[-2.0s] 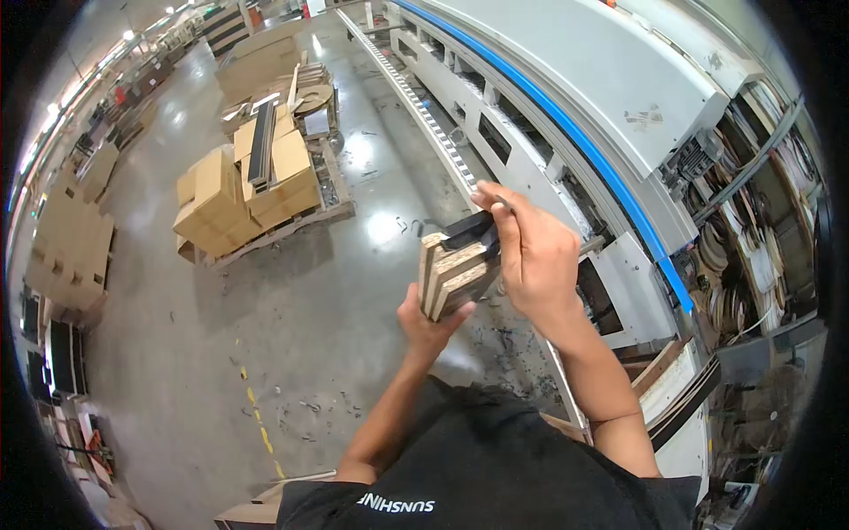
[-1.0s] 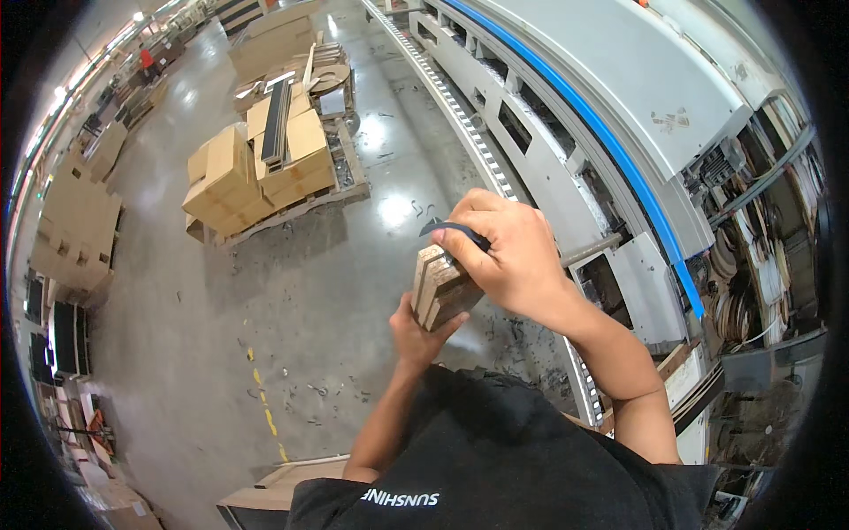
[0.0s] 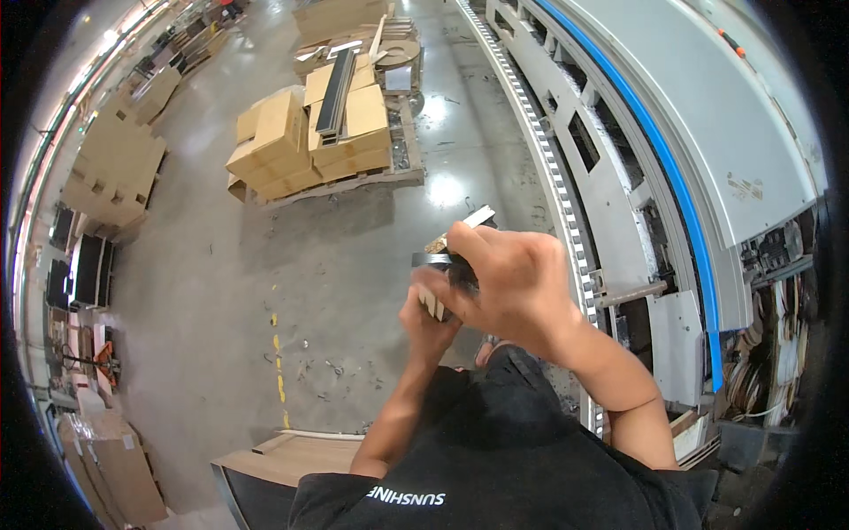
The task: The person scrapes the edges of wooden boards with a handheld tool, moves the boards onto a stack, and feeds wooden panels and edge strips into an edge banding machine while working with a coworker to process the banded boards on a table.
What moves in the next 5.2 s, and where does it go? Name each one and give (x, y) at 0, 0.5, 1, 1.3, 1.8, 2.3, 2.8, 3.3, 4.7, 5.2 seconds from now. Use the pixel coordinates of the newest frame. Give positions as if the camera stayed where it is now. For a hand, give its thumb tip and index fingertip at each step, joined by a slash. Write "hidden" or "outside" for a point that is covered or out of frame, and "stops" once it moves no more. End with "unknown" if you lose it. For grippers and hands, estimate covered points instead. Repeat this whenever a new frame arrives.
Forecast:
bundle of long black boards: (440, 281) (421, 232) (362, 178) (332, 159) (262, 105) (349, 63) (331, 81) (315, 82) (335, 91) (336, 81)
curled black edge band scrap: (442, 262) (468, 144) outside hidden hidden hidden hidden hidden hidden hidden
left hand: (470, 298)/(439, 282) (465, 236)/(425, 220) (385, 175)/(364, 169) (346, 158)/(330, 153) (281, 81)/(265, 81) (273, 202)/(250, 210) (269, 239)/(282, 252) (268, 220)/(284, 219) (321, 162)/(319, 176) (321, 134)/(315, 146)
right hand: (432, 277)/(470, 262) (478, 145)/(482, 133) outside (406, 124)/(440, 72) (295, 125)/(306, 112) (338, 43)/(336, 59) (325, 63)/(325, 76) (320, 63)/(312, 80) (335, 117)/(343, 120) (341, 121)/(351, 138)

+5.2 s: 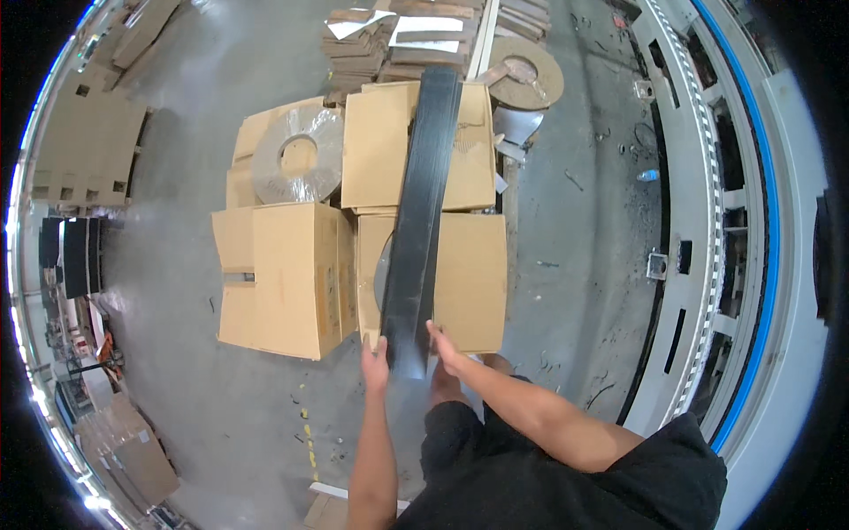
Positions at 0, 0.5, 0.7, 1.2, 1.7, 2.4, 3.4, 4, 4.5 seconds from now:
bundle of long black boards: (419, 219) (422, 218) (416, 205) (416, 205) (416, 205) (416, 205) (416, 205) (427, 138) (419, 170)
stack of long black boards: (430, 232) (430, 232) (430, 232) (430, 232) (430, 232) (430, 232) (430, 232) (433, 137) (428, 167)
left hand: (383, 339)/(368, 335) (392, 333)/(397, 332) (374, 357)/(378, 356) (380, 391)/(387, 393) (419, 418)/(427, 413) (370, 410)/(389, 398) (326, 326)/(320, 342) (409, 93)/(418, 111) (398, 105)/(419, 119)
right hand: (423, 323)/(431, 327) (409, 335)/(430, 336) (434, 342)/(446, 334) (577, 295)/(570, 300) (594, 207)/(585, 213) (531, 77)/(532, 89) (452, 50)/(454, 72) (455, 103)/(425, 119) (446, 95)/(413, 113)

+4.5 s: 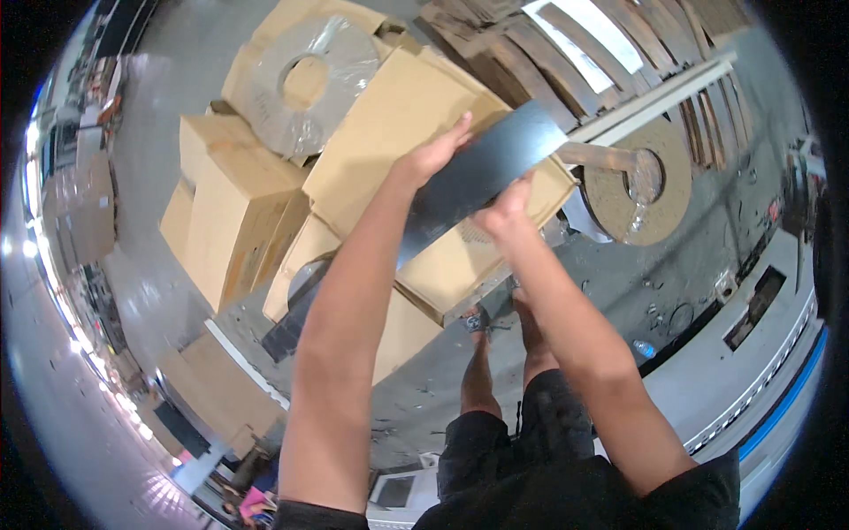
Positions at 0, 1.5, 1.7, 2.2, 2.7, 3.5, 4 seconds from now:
bundle of long black boards: (422, 219) (381, 273) (409, 248) (440, 223) (439, 220) (500, 326) (528, 463)
stack of long black boards: (427, 231) (385, 279) (414, 255) (446, 230) (445, 227) (488, 289) (539, 425)
left hand: (466, 120)/(483, 150) (273, 358)/(288, 350) (281, 333)/(300, 323) (286, 340)/(281, 333) (279, 343)/(288, 335) (299, 383)/(314, 374) (278, 405)/(301, 397)
right hand: (538, 161)/(479, 143) (407, 127)/(429, 89) (592, 49)/(586, 75) (562, 76)/(549, 112) (557, 71)/(543, 112) (671, 164)/(647, 191) (737, 412)/(709, 415)

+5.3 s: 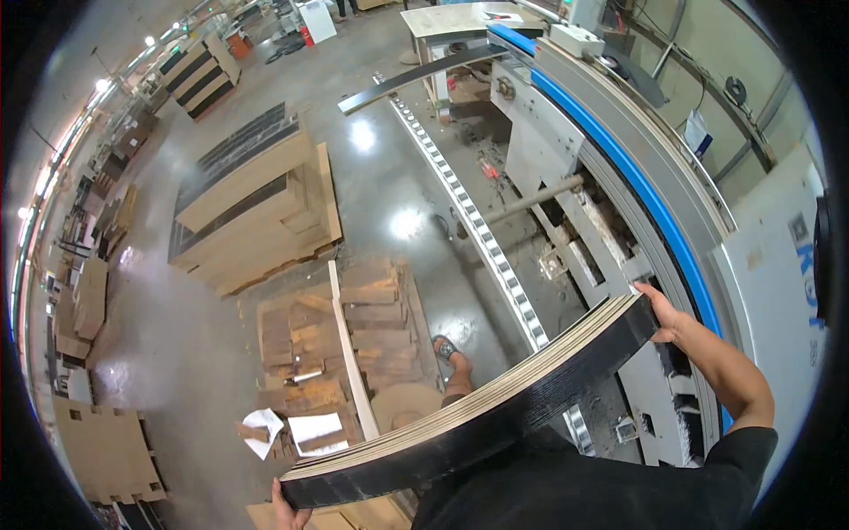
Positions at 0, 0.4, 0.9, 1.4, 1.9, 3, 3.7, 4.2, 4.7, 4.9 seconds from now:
bundle of long black boards: (494, 424) (453, 302) (404, 163) (400, 112) (415, 111) (448, 117) (441, 108) hidden hidden hidden
stack of long black boards: (480, 399) (437, 278) (391, 146) (391, 103) (406, 104) (442, 108) (448, 119) hidden hidden hidden
left hand: (275, 481)/(292, 474) (241, 382)/(266, 377) (223, 237)/(241, 238) (253, 141)/(268, 148) (269, 130)/(284, 138) (312, 96)/(326, 105) (323, 215)/(319, 233) (397, 338)/(404, 359) (472, 356)/(486, 370) (413, 391)/(419, 417)
right hand: (636, 283)/(616, 309) (569, 144)/(556, 168) (480, 52)/(472, 71) (470, 33)/(464, 43) (479, 39)/(476, 50) (558, 47)/(551, 63) (477, 136)/(479, 145) (372, 144)/(374, 141) (251, 299)/(248, 299) (302, 418)/(313, 422)

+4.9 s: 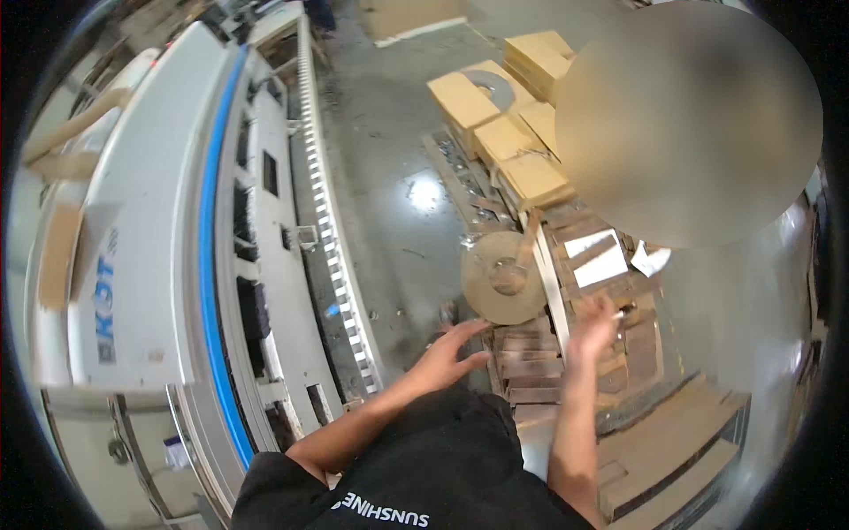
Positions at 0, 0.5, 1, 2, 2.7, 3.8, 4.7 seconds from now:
left hand: (487, 356)/(485, 324) (468, 204)/(473, 157) (428, 129)/(422, 95) (369, 24)/(365, 16) (331, 12)/(341, 17) outside outside
right hand: (608, 300)/(598, 296) (529, 148)/(506, 149) (478, 93)/(456, 98) (397, 20)/(381, 27) outside/(343, 2) outside outside

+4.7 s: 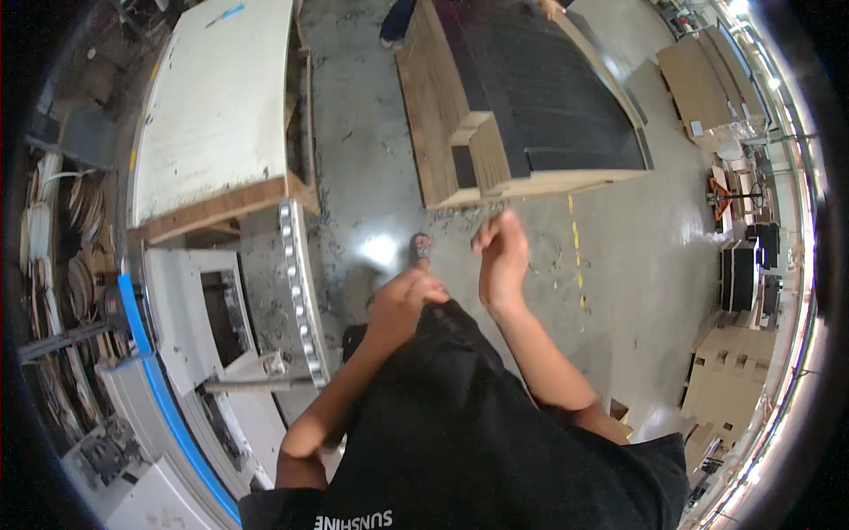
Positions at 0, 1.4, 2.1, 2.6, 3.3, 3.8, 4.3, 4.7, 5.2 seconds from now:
stack of black boards with bare edges: (608, 69) (608, 69) (608, 69) (608, 69) (608, 69) (608, 69) (608, 69) (615, 84) (610, 83)
left hand: (431, 286)/(430, 288) (405, 115)/(395, 119) (568, 244)/(558, 236) (607, 193)/(593, 193) (641, 149)/(621, 159) (639, 159)/(619, 168) (624, 129)/(608, 135) (603, 65)/(587, 73) (598, 61)/(581, 69)
right hand: (508, 216)/(491, 230) (505, 255)/(503, 267) (577, 306)/(569, 311) (638, 255)/(629, 259) (654, 160)/(645, 165) (640, 165)/(629, 167) (638, 120)/(624, 127) (614, 69)/(602, 73) (602, 69)/(594, 76)

